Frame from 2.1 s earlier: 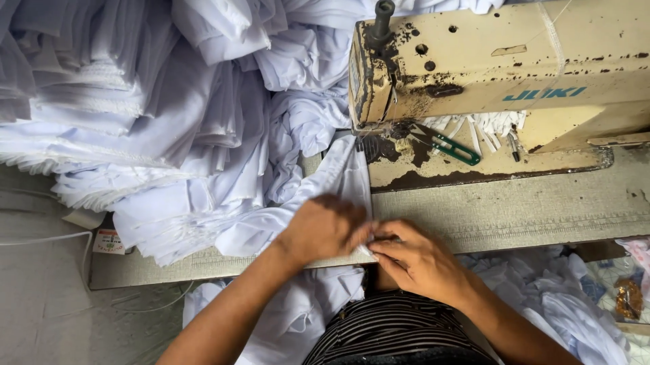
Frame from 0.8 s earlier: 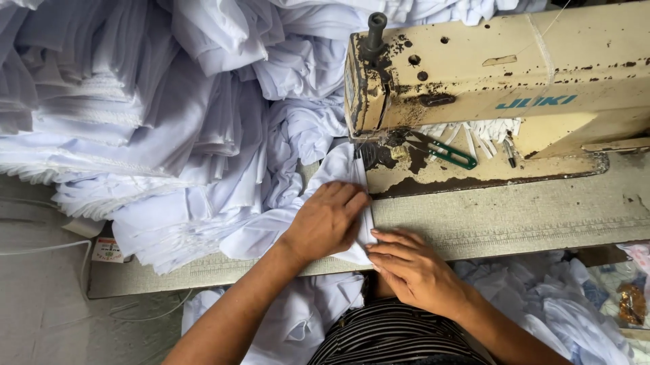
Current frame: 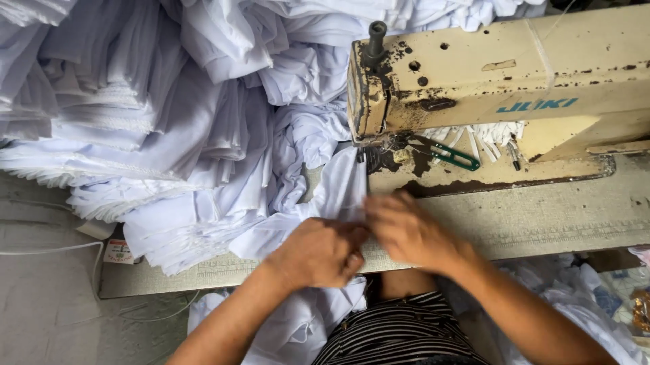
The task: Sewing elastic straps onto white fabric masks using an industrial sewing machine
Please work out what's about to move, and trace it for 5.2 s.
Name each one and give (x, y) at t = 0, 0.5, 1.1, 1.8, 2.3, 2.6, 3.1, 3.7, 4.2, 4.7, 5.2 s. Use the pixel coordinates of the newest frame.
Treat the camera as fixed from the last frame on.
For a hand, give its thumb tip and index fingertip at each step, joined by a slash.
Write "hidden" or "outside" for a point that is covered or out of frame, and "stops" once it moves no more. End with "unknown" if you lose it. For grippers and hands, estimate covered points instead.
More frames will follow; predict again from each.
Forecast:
white fabric mask piece: (320, 201) (307, 192) (320, 158) (303, 176) stops
white fabric mask piece: hidden hidden hidden (333, 284) (331, 305) (310, 313) (330, 350) (290, 330) (384, 336) (393, 286) (391, 238)
left hand: (363, 253)/(347, 250) (360, 210)/(370, 204) (337, 162)/(340, 152) (361, 309)/(350, 299) (355, 328)/(345, 308) (263, 327)/(276, 326) outside outside/(226, 334) outside/(382, 330) (411, 350)/(404, 289) (362, 182)/(363, 179)
right hand: (376, 227)/(368, 231) (379, 240)/(368, 237) (342, 214)/(335, 177) (362, 304)/(358, 283) (362, 346)/(358, 304) (369, 328)/(375, 321) outside/(338, 329) (412, 334)/(396, 309) (406, 344)/(389, 331) (417, 313)/(404, 293) (393, 178)/(401, 177)

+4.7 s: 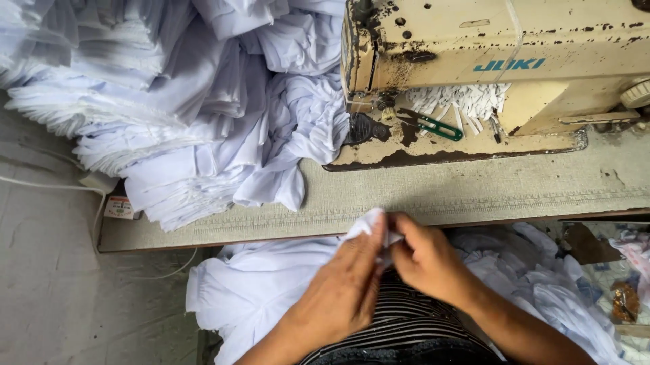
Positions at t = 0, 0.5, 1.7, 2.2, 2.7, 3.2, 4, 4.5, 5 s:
white fabric mask piece: (371, 231) (375, 202) (363, 175) (363, 175) (363, 175) (363, 175) (367, 190) stops
white elastic strap: hidden hidden (412, 129) (350, 167) (316, 179) (344, 189) (347, 123) (348, 123) (341, 124)
left hand: (381, 271)/(376, 216) (347, 146)/(349, 144) (394, 191)/(394, 155) (263, 195)/(268, 193) (246, 178)/(255, 175) (347, 198)/(353, 174) (346, 128)/(348, 127) (343, 139)/(341, 131) (342, 138)/(349, 131)
right hand: (392, 254)/(380, 235) (376, 141)/(384, 141) (408, 185)/(401, 175) (435, 169)/(434, 160) (425, 160)/(421, 156) (350, 200)/(353, 191) (357, 129)/(359, 134) (359, 139)/(365, 132) (364, 137)/(354, 139)

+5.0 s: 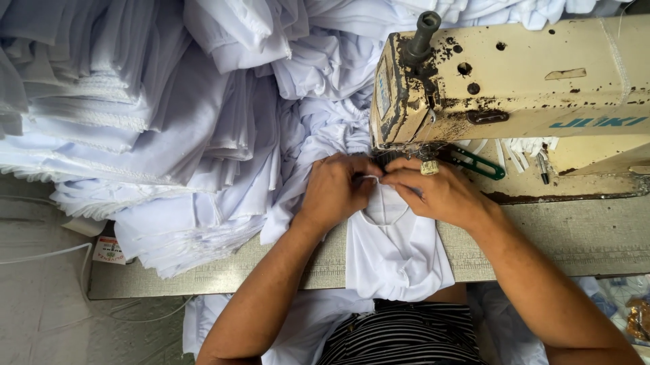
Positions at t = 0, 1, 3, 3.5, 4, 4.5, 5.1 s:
white elastic strap: (376, 180) (378, 178) (398, 236) (383, 200) (382, 201) (384, 202) (376, 206)
left hand: (370, 182)/(379, 174) (366, 175)/(370, 173) (352, 212)/(346, 189) (377, 161)/(371, 148) (370, 184)/(372, 184) (373, 190)/(380, 191) (387, 253)/(388, 255)
right hand: (397, 181)/(385, 183) (423, 180)/(415, 173) (521, 215)/(525, 212) (518, 198)/(522, 191) (453, 121)/(480, 127) (489, 126)/(501, 135) (400, 215)/(393, 197)

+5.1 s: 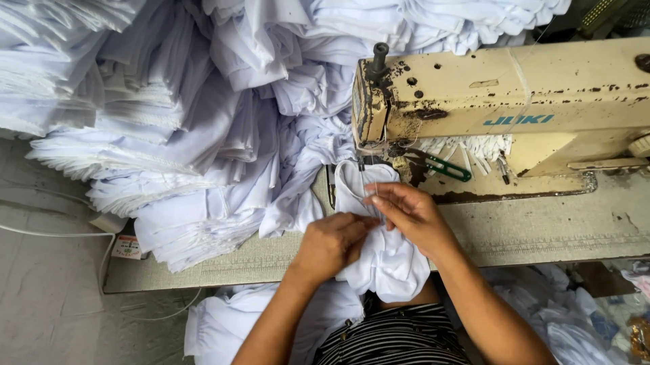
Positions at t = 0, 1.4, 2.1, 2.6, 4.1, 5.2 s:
white fabric mask piece: (384, 238) (380, 228) (379, 230) stops
white elastic strap: (357, 193) (369, 186) (364, 180) (359, 188) (362, 187) (364, 191)
green thread snips: (443, 167) (432, 158) (380, 181) (425, 162) (456, 162) (456, 162)
left hand: (367, 228)/(368, 231) (360, 182)/(361, 180) (359, 177)/(360, 176) (350, 162)/(352, 159) stops
right hand: (377, 198)/(371, 185) (437, 156)/(431, 148) (382, 187)/(380, 174) (409, 164)/(419, 149) (367, 162)/(381, 156) (369, 164)/(379, 168)

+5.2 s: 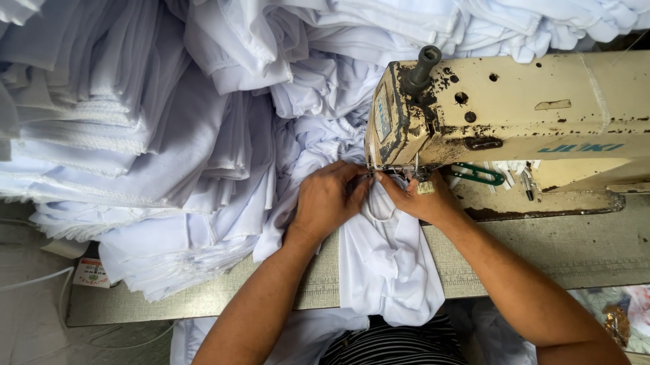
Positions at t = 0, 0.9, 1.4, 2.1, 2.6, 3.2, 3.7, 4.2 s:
white fabric mask piece: (389, 255) (402, 270) (401, 268) (397, 272) (398, 272) (363, 274) stops
green thread snips: (472, 173) (472, 173) (472, 173) (472, 173) (472, 173) (472, 166) (410, 193) (409, 186)
left hand: (367, 181)/(365, 174) (415, 218)/(384, 177) (413, 223)/(387, 185) (405, 213)/(386, 174) (404, 216)/(391, 177) (376, 213)/(375, 199) (380, 213)/(388, 203) (381, 215)/(388, 202)
right hand: (383, 179)/(394, 183) (439, 153)/(431, 153) (446, 154)/(444, 154) (614, 193)/(624, 189) (562, 193)/(566, 187) (480, 169)/(481, 163) (404, 201)/(430, 200) (417, 195)/(428, 198)

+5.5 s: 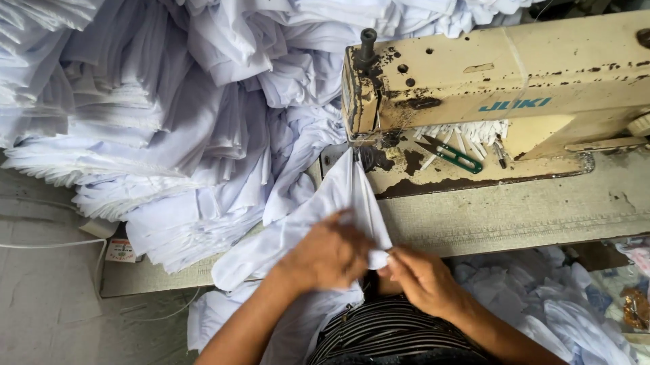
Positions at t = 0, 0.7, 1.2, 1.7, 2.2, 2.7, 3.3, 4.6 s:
white fabric mask piece: (315, 218) (303, 210) (296, 196) (318, 196) (322, 218) (314, 216) (304, 192) (319, 215)
left hand: (370, 252)/(369, 254) (358, 221)/(341, 225) (347, 195)/(359, 181) (323, 198)/(324, 183) (356, 192)/(348, 188) (374, 284)/(371, 261) (347, 198)/(355, 188) (366, 286)/(383, 256)
right hand: (387, 264)/(386, 273) (375, 265)/(365, 257) (374, 226)/(363, 222) (358, 200)/(345, 178) (367, 256)/(365, 251) (382, 254)/(371, 238) (369, 218)/(361, 214) (382, 257)/(370, 229)

